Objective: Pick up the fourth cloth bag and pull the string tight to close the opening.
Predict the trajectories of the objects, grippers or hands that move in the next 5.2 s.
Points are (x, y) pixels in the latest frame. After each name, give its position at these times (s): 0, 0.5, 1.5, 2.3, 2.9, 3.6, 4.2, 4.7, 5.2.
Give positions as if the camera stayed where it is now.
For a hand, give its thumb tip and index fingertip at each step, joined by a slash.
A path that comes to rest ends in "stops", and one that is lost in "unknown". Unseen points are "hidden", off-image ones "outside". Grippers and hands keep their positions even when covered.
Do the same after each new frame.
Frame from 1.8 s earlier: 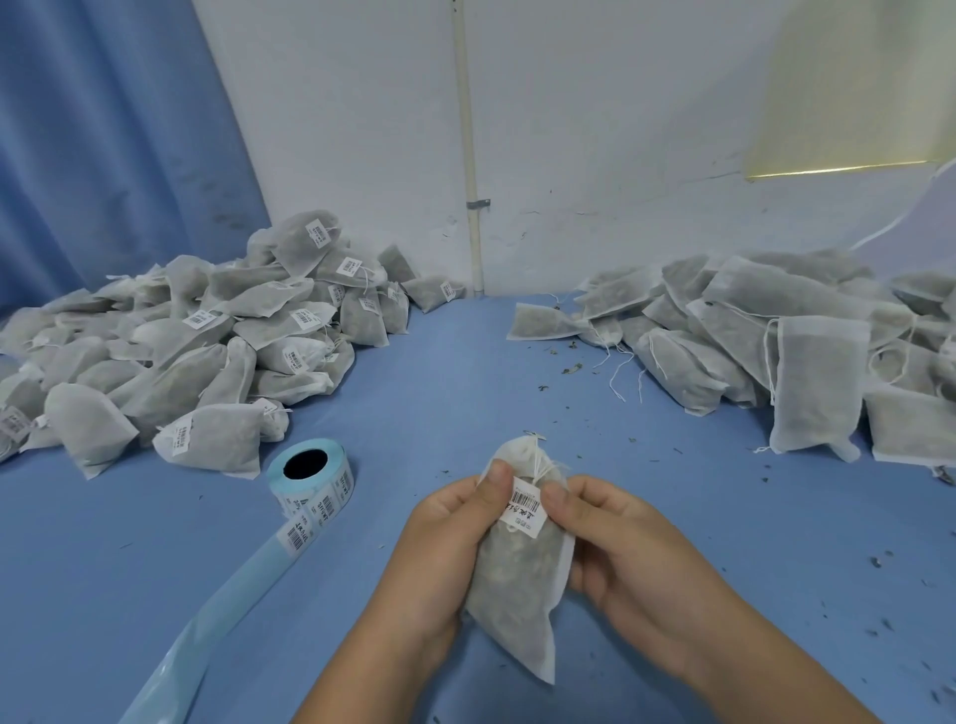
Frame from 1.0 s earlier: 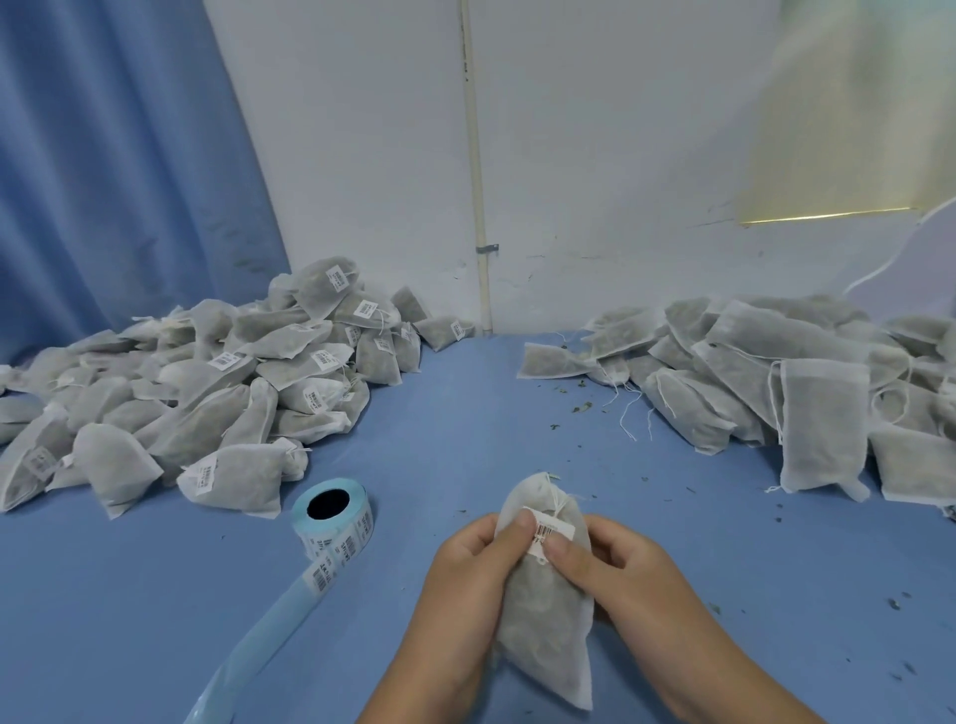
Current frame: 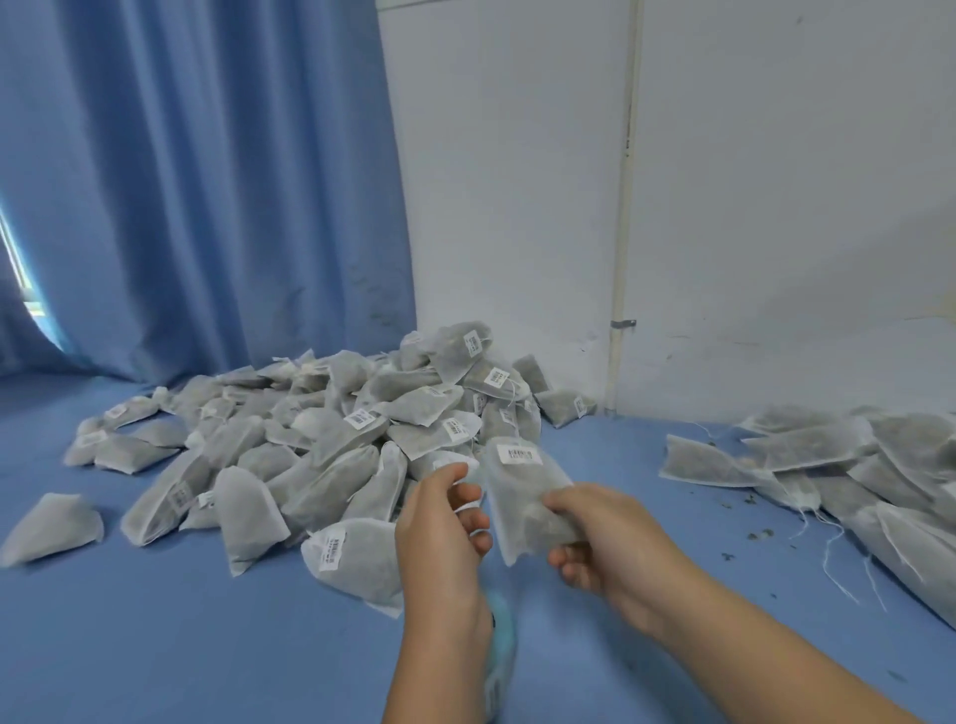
white cloth bag with barcode label: (526, 497) (400, 342) stops
white drawstring cloth bag: (910, 555) (910, 555) (910, 555) (877, 573) (839, 636) (866, 716) outside outside outside
left hand: (460, 475)/(468, 470) (489, 466)/(504, 463) (828, 644)/(862, 660) (830, 656)/(867, 653) (893, 651)/(892, 649) outside outside outside outside
right hand: (536, 503)/(535, 511) (502, 412)/(495, 415) outside/(937, 585) outside/(935, 584) outside outside outside outside outside

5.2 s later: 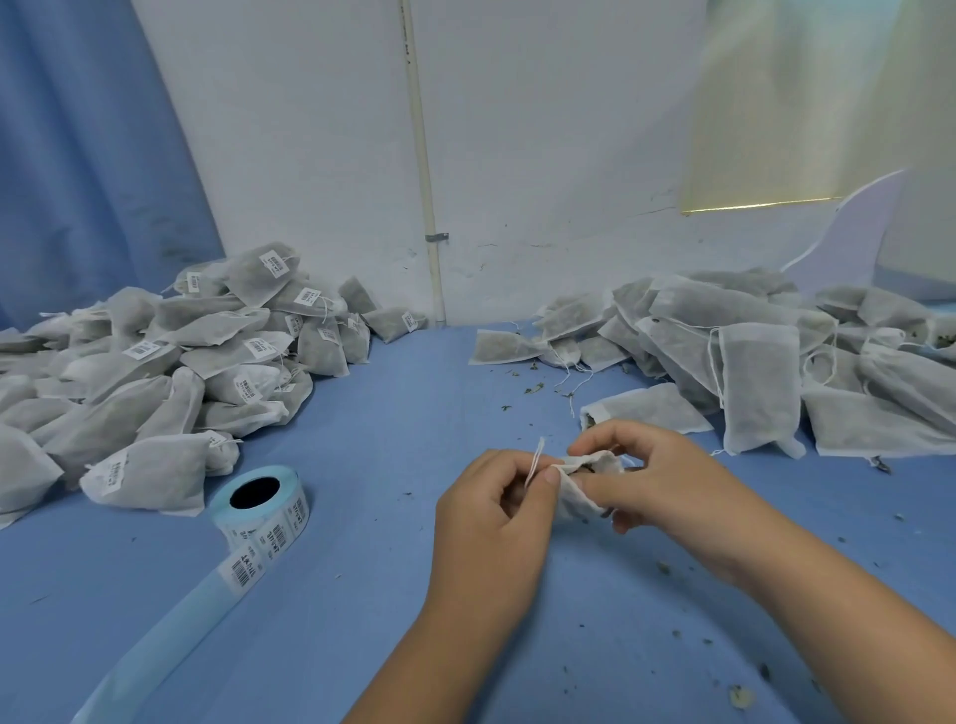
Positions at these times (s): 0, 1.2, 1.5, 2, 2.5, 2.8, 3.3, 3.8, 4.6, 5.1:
white drawstring cloth bag: (583, 488) (526, 443) (539, 434) (545, 456) (557, 463) (545, 483) (543, 498) (581, 532) (538, 625) (554, 547)
left hand: (549, 470)/(564, 477) (496, 443)/(515, 451) (529, 457)/(542, 454) (575, 506)/(576, 484) (506, 506)/(540, 495) (589, 499)/(559, 422) (590, 522)/(560, 445) (637, 559)/(629, 488) (550, 449)/(594, 455) (599, 536)/(601, 560)
right hand: (564, 494)/(564, 467) (537, 413)/(545, 403) (533, 473)/(531, 471) (564, 482)/(547, 485) (594, 466)/(585, 475) (566, 508)/(576, 506) (561, 490)/(645, 515) (662, 410)/(731, 426) (575, 458)/(627, 508) (606, 490)/(608, 513)

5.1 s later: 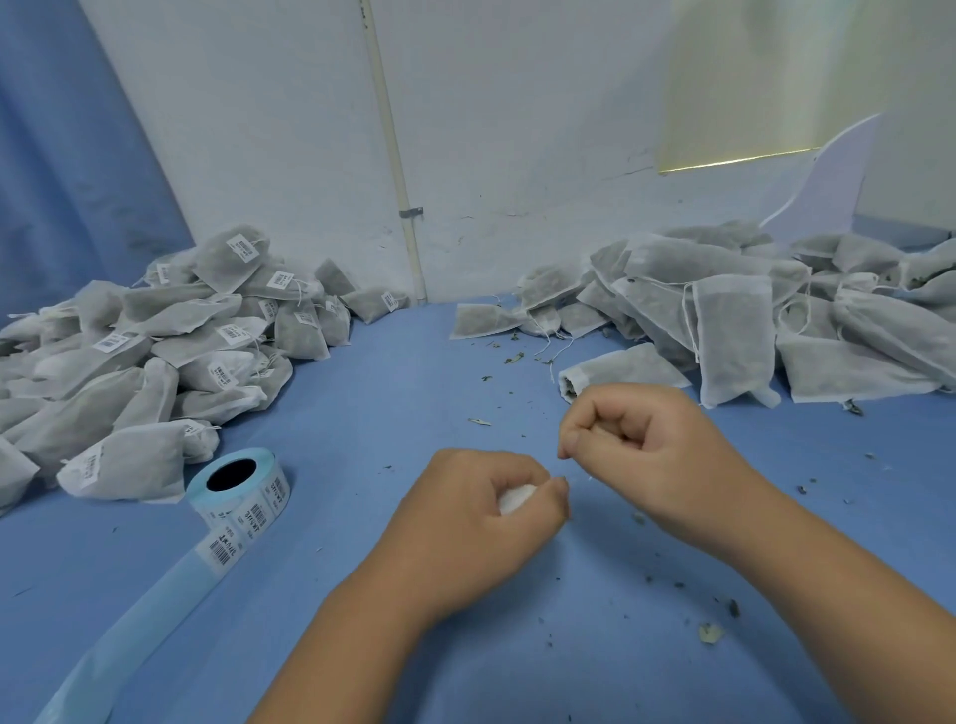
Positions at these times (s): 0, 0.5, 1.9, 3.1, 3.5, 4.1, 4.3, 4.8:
white drawstring cloth bag: (517, 500) (488, 619) (489, 619) (469, 614) (455, 624) (455, 617) (459, 623) (470, 620)
left hand: (561, 486)/(567, 511) (542, 466)/(524, 497) (551, 466)/(537, 498) (542, 461)/(522, 481) (540, 467)/(525, 497) (528, 452)/(524, 488) (530, 457)/(523, 507) (534, 454)/(520, 487)
right hand: (568, 442)/(570, 464) (563, 456)/(570, 480) (542, 474)/(536, 491) (533, 470)/(537, 455) (538, 477)/(524, 486) (526, 474)/(529, 495) (529, 478)/(530, 496) (531, 469)/(538, 479)

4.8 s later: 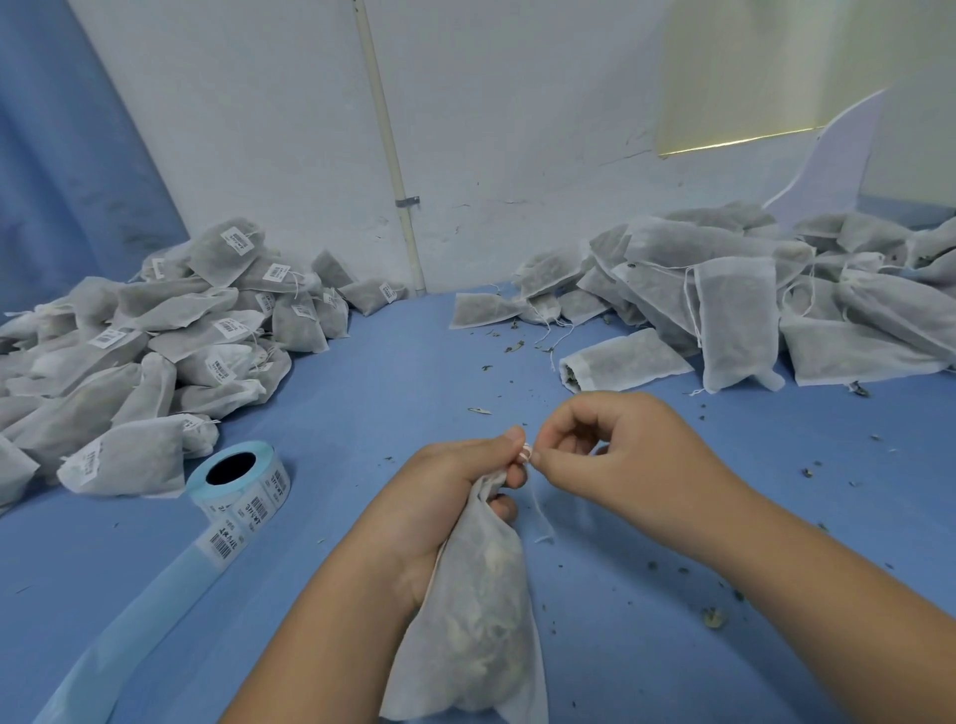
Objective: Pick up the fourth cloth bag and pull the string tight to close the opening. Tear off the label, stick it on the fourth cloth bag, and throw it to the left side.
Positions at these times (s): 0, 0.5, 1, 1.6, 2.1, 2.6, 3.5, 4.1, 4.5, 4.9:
white drawstring cloth bag: (472, 609) (483, 600) (469, 604) (452, 586) (499, 545) (494, 499) (385, 498) (129, 586) (154, 579) (158, 582)
left hand: (534, 441)/(521, 475) (532, 432)/(518, 475) (558, 441)/(532, 474) (519, 423)/(508, 458) (538, 473)/(547, 487) (521, 420)/(494, 445) (371, 438)/(372, 457) (116, 532)/(160, 527) (136, 525)/(185, 527) (139, 521)/(182, 526)
right hand: (532, 456)/(538, 466) (526, 449)/(527, 460) (566, 400)/(569, 412) (576, 401)/(589, 428) (612, 359)/(635, 369) (522, 427)/(527, 429) (454, 500)/(425, 469) (222, 549)/(223, 544) (210, 561)/(219, 562) (214, 555)/(218, 566)

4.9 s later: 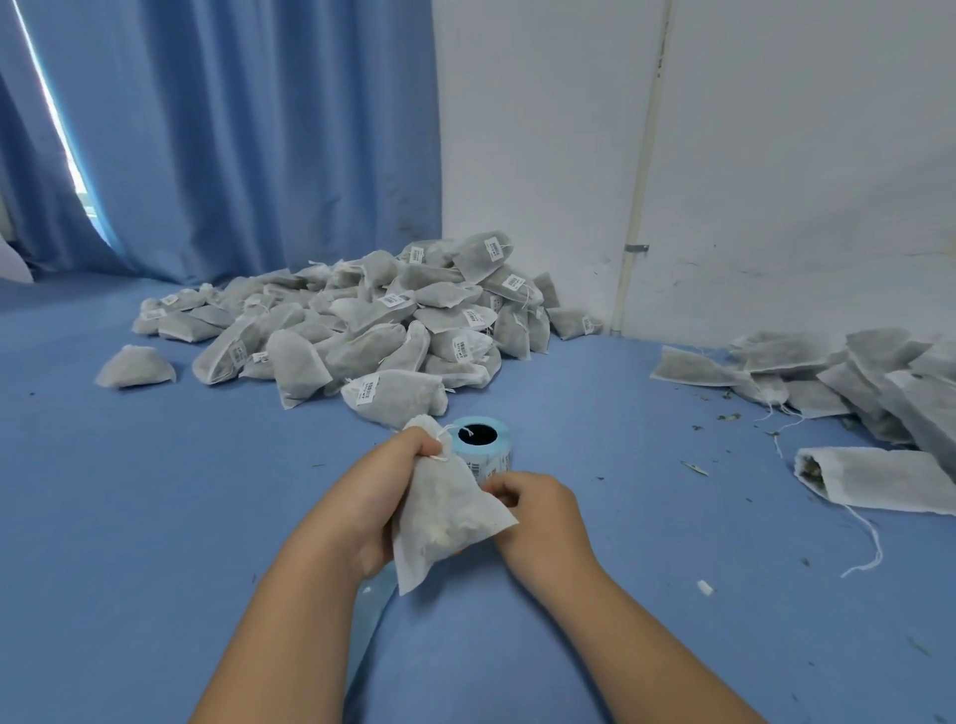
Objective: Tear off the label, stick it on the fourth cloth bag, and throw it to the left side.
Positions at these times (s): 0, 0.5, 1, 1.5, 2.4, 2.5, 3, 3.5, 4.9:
white drawstring cloth bag: (442, 503) (440, 501) (431, 497) (430, 497) (418, 478) (456, 487) (726, 576) (746, 601) (719, 583)
white barcode label: hidden hidden hidden hidden (538, 498) (575, 491) (777, 450) (765, 469) (729, 536)
left hand: (445, 451)/(463, 467) (442, 449)/(461, 468) (437, 453)/(458, 473) (441, 455)/(466, 478) (426, 422)/(460, 421) (455, 430)/(489, 433) (740, 514)/(739, 525) (739, 566)/(758, 569) (735, 521)/(786, 554)
right hand: (472, 501)/(470, 511) (474, 501)/(482, 531) (459, 502)/(468, 532) (466, 501)/(452, 523) (565, 509)/(557, 519) (601, 512)/(595, 522) (784, 484)/(772, 475) (786, 500)/(766, 489) (778, 575)/(727, 545)

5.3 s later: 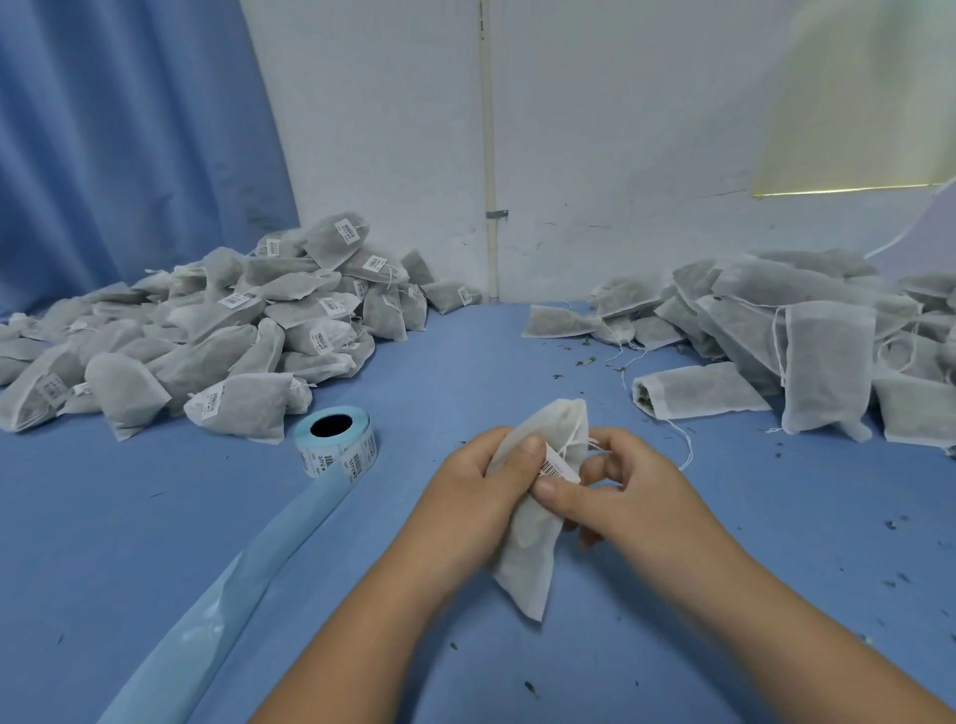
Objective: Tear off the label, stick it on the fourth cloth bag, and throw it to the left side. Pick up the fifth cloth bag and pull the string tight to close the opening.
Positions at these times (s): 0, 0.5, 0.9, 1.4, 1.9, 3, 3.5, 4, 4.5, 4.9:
white drawstring cloth bag: (538, 508) (525, 505) (460, 426) (339, 329) (210, 272) stops
white drawstring cloth bag: (698, 391) (698, 391) (698, 391) (698, 391) (698, 391) (698, 391) (700, 385) (637, 398) (625, 443) (631, 442)
white barcode label: (556, 467) (537, 466) (461, 399) (342, 299) hidden hidden hidden hidden hidden hidden
left hand: (539, 437)/(556, 465) (531, 425)/(548, 462) (438, 369)/(464, 395) (295, 365)/(306, 349) (310, 359)/(331, 345) (541, 428)/(563, 422) (546, 430)/(568, 420) (564, 405)/(569, 407) (605, 436)/(582, 464) (610, 425)/(603, 460)
right hand: (531, 486)/(546, 455) (547, 445)/(535, 489) (450, 465)/(444, 469) (356, 332)/(362, 331) (364, 326)/(358, 330) (649, 398)/(688, 399) (658, 389)/(679, 397) (651, 369)/(656, 384) (654, 416)/(656, 430) (664, 428)/(656, 422)

